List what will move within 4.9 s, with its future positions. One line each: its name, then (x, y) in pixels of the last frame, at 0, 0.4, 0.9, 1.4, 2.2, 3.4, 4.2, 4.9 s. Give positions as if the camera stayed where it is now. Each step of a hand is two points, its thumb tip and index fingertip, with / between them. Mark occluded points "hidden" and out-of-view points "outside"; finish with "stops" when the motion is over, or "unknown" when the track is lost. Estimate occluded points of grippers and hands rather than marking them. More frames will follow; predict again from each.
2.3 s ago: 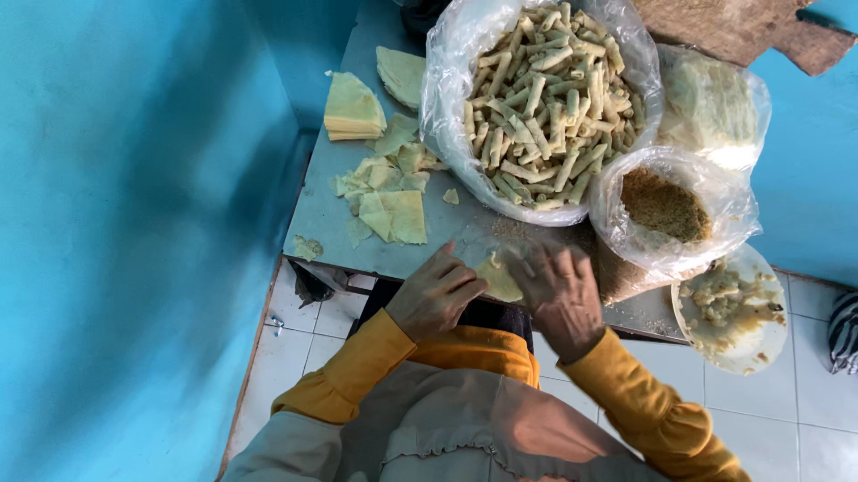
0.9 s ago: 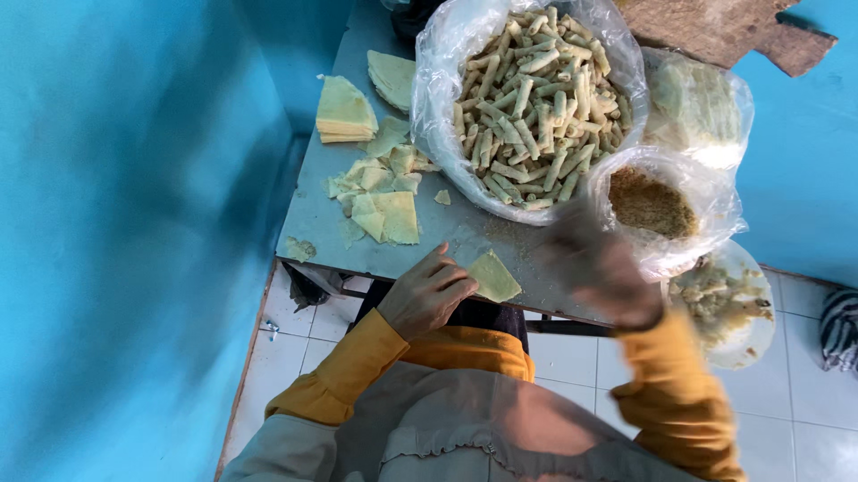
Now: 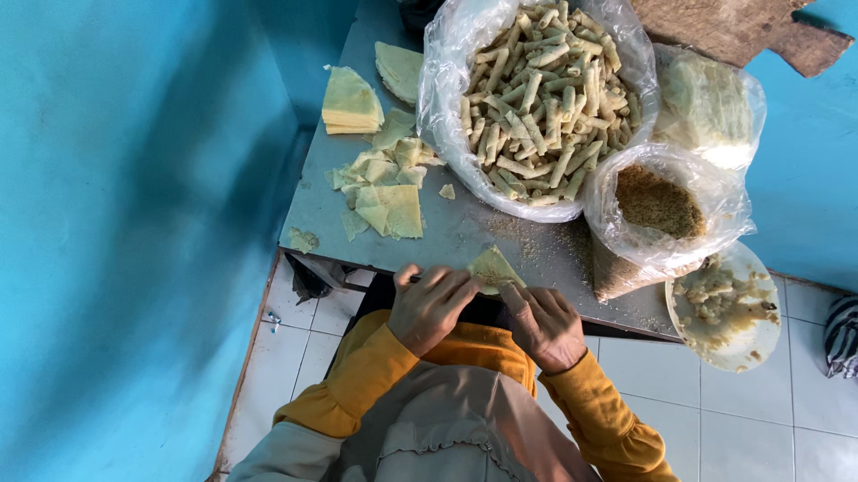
thin triangular pastry wrapper: (391, 210) (391, 210) (391, 210) (391, 210) (391, 210) (384, 208) (471, 261) (494, 254)
left hand: (467, 289)/(475, 283) (475, 299)/(479, 286) (479, 275)/(485, 263) (478, 267)/(478, 264) (482, 279)/(486, 255) (376, 222)/(368, 190) (455, 256)/(462, 246) (486, 263)/(480, 238)
right hand: (518, 304)/(507, 284) (518, 303)/(517, 272) (505, 274)/(516, 220) (508, 273)/(513, 222) (510, 272)/(510, 242) (407, 234)/(404, 197) (490, 264)/(509, 210) (532, 274)/(549, 231)

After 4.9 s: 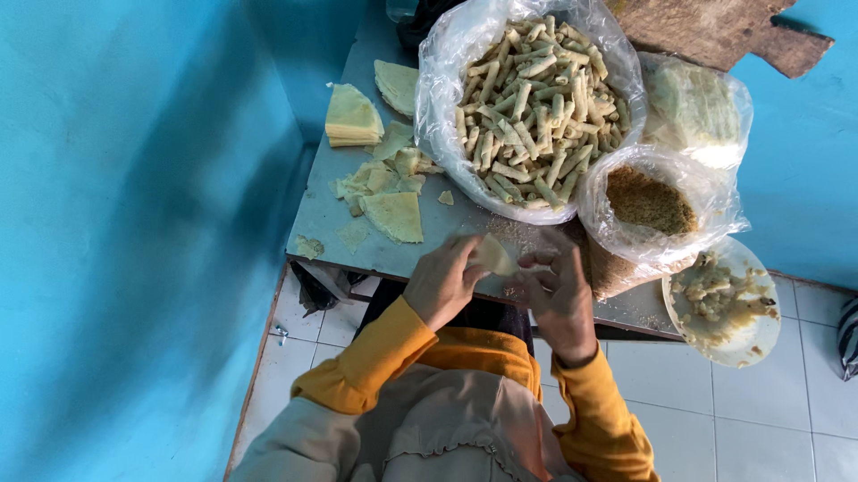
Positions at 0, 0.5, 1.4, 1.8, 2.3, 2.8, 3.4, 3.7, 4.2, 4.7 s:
thin triangular pastry wrapper: (492, 256) (490, 259) (479, 261) (479, 261) (478, 265) (488, 264) (490, 262) (489, 261) (485, 263) (476, 265)
left hand: (485, 266)/(478, 241) (472, 293)/(473, 280) (380, 250)/(375, 239) (427, 248)/(429, 250) (468, 265)/(460, 256) (463, 272)/(462, 271) (473, 275)/(463, 262) (475, 283)/(469, 269) (448, 262)/(449, 254) (460, 271)/(453, 270)
right hand: (530, 275)/(544, 232) (527, 272)/(488, 241) (538, 269)/(512, 240) (506, 270)/(500, 238) (495, 270)/(503, 226) (651, 205)/(662, 191) (655, 195)/(664, 173) (659, 191)/(691, 169) (568, 237)/(580, 215) (497, 277)/(483, 255)

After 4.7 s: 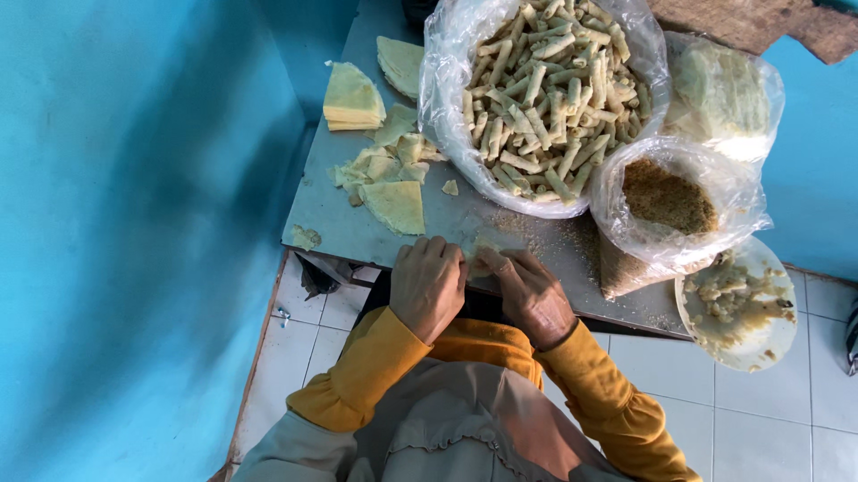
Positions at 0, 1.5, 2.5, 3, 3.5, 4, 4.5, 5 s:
thin triangular pastry wrapper: (480, 260) (485, 249) (482, 252) (484, 247) (491, 249) (479, 245) (482, 250) (481, 242)
left hand: (463, 265)/(456, 265) (475, 277)/(481, 266) (477, 262)/(472, 255) (476, 273)/(480, 262) (469, 266)/(477, 251) (469, 248)/(469, 240) (467, 263)/(471, 248) (474, 278)/(462, 264)
right hand: (502, 273)/(488, 251) (501, 267)/(495, 244) (497, 260)/(493, 204) (495, 264)/(492, 224) (502, 257)/(494, 213) (505, 247)/(497, 204) (500, 252)/(491, 216) (494, 267)/(488, 224)

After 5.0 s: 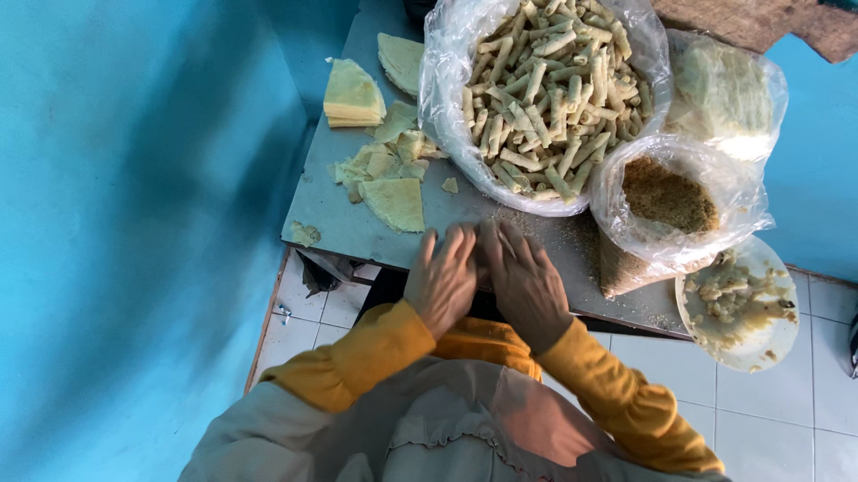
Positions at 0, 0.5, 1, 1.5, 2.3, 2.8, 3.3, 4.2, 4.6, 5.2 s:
thin triangular pastry wrapper: hidden hidden hidden hidden hidden hidden hidden hidden (539, 227) (492, 260)
thin stack of pastry wrappers: (395, 204) (395, 204) (390, 202) (394, 206) (447, 228) (432, 211) (409, 202) (434, 228) (396, 203) (394, 212)
torn pastry wrapper: hidden hidden hidden hidden hidden (499, 218) (548, 233) (432, 196) stops
left hand: (473, 275)/(461, 261) (394, 202)/(388, 165) (357, 193)/(365, 168) (391, 204)/(378, 191) (438, 227)/(441, 217) (404, 210)/(405, 207) (389, 205)/(391, 187) (433, 244)/(419, 216) (384, 198)/(373, 174) (466, 290)/(466, 272)
right hand: (493, 265)/(487, 221) (499, 246)/(486, 195) (476, 198)/(456, 153) (413, 194)/(419, 161) (461, 234)/(478, 199) (537, 225)/(552, 202) (569, 219)/(577, 191) (460, 236)/(470, 204) (544, 224)/(563, 198) (614, 299)/(600, 268)

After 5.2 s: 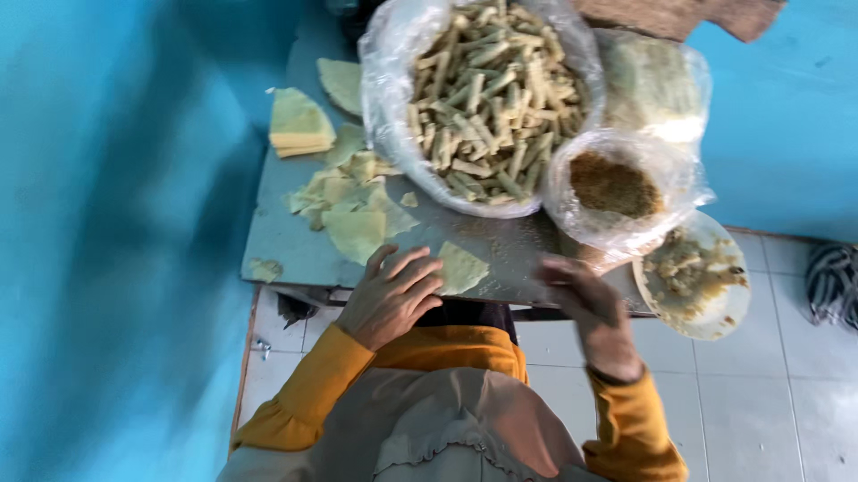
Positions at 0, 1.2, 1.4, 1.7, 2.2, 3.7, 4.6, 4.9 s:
left hand: (438, 302)/(436, 284) (439, 300)/(446, 281) (440, 300)/(446, 281) (440, 300)/(443, 285) (419, 303)/(432, 290) stops
right hand: (580, 291)/(563, 263) (667, 279)/(647, 260) (674, 273)/(646, 262) (685, 261)/(665, 251) (471, 282)/(438, 254) (471, 287)/(442, 261) (584, 184)/(581, 170) (596, 180)/(606, 166)

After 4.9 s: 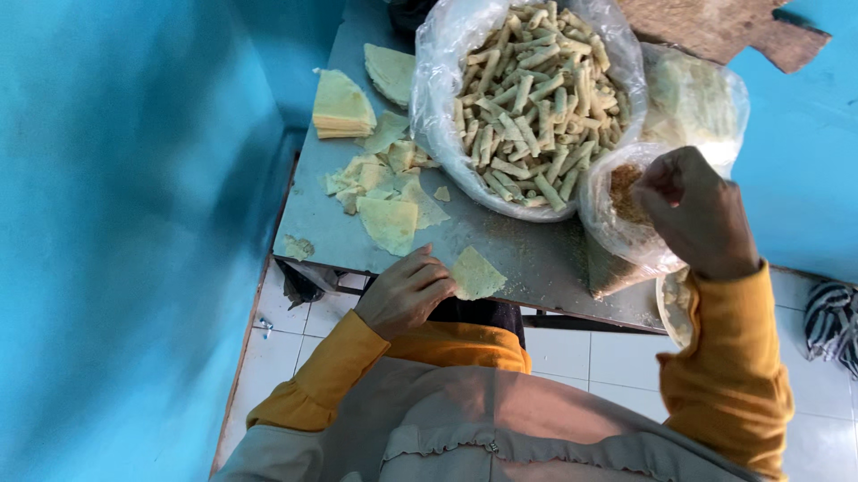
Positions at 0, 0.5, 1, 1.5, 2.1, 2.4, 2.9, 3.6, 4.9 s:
thin triangular pastry wrapper: (476, 274) (468, 269) (473, 271) (472, 269) (470, 262) (468, 261) (472, 267) (481, 256) hidden
left hand: (449, 293)/(450, 287) (448, 296)/(449, 287) (452, 289)/(449, 286) (458, 303)/(460, 288) (461, 284)/(464, 277) (463, 292)/(467, 271) (463, 267)/(465, 260) (461, 273)/(461, 261) (364, 210)/(366, 178)
right hand: (633, 193)/(645, 180) (482, 300)/(471, 279) (500, 306)/(487, 287) (499, 304)/(486, 291) (486, 285)/(483, 246) (481, 272)/(484, 234) (482, 268)/(479, 221) (489, 263)/(483, 224) (527, 194)/(521, 147)

